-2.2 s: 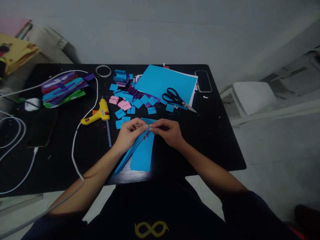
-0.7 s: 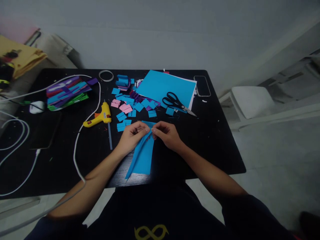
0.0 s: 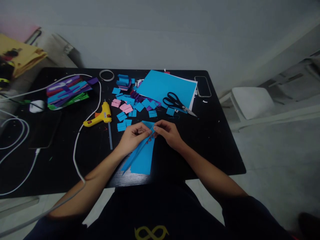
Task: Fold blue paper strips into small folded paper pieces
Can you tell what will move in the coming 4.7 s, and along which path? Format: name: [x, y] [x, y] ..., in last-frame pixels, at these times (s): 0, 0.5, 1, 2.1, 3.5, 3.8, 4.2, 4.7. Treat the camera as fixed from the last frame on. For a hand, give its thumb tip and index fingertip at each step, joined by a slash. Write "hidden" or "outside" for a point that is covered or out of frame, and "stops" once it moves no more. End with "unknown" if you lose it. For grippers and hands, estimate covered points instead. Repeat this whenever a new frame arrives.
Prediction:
narrow folded blue paper strip: [139, 148] [155, 121] [144, 129] [160, 140] [164, 147] [165, 147] [167, 148] [168, 148]
left hand: [154, 131]/[150, 135] [147, 127]/[144, 130] [134, 116]/[129, 120] [149, 125]/[147, 130] [154, 130]/[150, 135] [154, 131]/[151, 136] [154, 131]/[151, 137] [151, 133]/[151, 127]
right hand: [153, 128]/[154, 129] [172, 109]/[173, 112] [152, 134]/[150, 133] [149, 130]/[151, 135] [152, 128]/[152, 130] stops

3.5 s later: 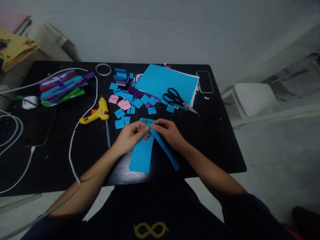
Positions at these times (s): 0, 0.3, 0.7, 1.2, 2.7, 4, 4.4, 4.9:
left hand: [153, 128]/[149, 133] [153, 129]/[150, 133] [153, 129]/[150, 135] [150, 131]/[150, 125] [148, 133]/[152, 129] [147, 130]/[147, 131] [148, 130]/[147, 132] [146, 127]/[145, 131]

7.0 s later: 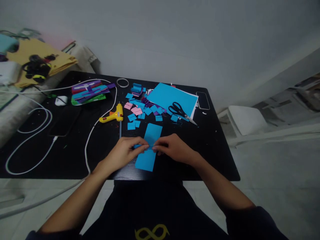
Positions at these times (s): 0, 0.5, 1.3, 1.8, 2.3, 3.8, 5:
narrow folded blue paper strip: [154, 148] [153, 145] [153, 139] [153, 140] [153, 141] [150, 142] [150, 142]
left hand: [147, 147]/[148, 148] [147, 145]/[147, 147] [145, 142]/[150, 139] [149, 143]/[151, 141] [150, 145]/[151, 144] [148, 153]/[153, 145] [154, 154]/[154, 143]
right hand: [153, 149]/[153, 151] [155, 146]/[156, 149] [159, 142]/[155, 142] [156, 144]/[156, 145] [157, 144]/[157, 147] [152, 156]/[152, 143] [158, 154]/[158, 141]

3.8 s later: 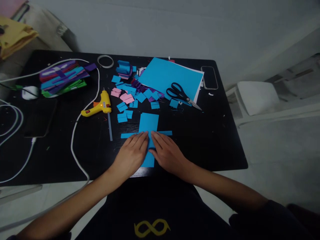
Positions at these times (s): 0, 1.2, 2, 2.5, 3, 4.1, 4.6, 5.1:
left hand: [145, 147]/[151, 137] [152, 147]/[152, 135] [152, 146]/[153, 133] [143, 148]/[142, 135] [130, 144]/[135, 137] [130, 142]/[140, 137] stops
right hand: [150, 150]/[149, 135] [156, 147]/[155, 132] [156, 146]/[156, 132] [154, 144]/[157, 131] [151, 141]/[144, 138] [144, 144]/[138, 141] [147, 148]/[138, 140] [145, 146]/[141, 134]

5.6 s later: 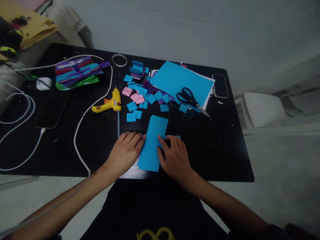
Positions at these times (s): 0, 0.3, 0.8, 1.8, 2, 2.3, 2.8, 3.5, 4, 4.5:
narrow folded blue paper strip: [152, 137] [152, 137] [152, 138] [155, 137] [154, 137] [154, 137] [151, 137] [153, 137] [157, 135] [159, 138]
left hand: [139, 143]/[147, 136] [139, 145]/[146, 136] [138, 149]/[136, 136] [163, 152]/[164, 140] [164, 151]/[164, 138] [157, 150]/[157, 137] [142, 149]/[138, 135] [141, 145]/[138, 135] [155, 137]/[156, 134] [156, 140]/[157, 138]
right hand: [159, 147]/[158, 136] [160, 152]/[161, 137] [161, 154]/[163, 138] [167, 153]/[166, 138] [170, 152]/[169, 139] [169, 152]/[169, 139] [166, 150]/[167, 137] [177, 146]/[177, 135] [172, 137]/[171, 135] [172, 138]/[170, 136]

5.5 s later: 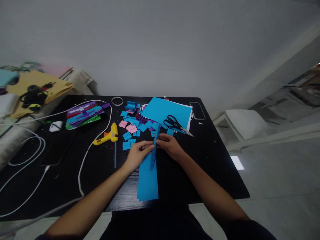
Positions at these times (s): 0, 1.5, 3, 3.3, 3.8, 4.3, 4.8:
narrow folded blue paper strip: [155, 145] [158, 139] [152, 143] [152, 145] [154, 148] [151, 148] [146, 146]
left hand: [155, 146]/[155, 143] [152, 153]/[158, 149] [152, 141]/[148, 141] [150, 142]/[147, 134] [156, 151]/[156, 135] [157, 157]/[155, 137] [149, 143]/[145, 141]
right hand: [156, 141]/[155, 137] [156, 141]/[159, 139] [153, 146]/[155, 141] [152, 148]/[152, 144] [153, 146]/[152, 145] [153, 147]/[155, 135] [152, 151]/[154, 133]

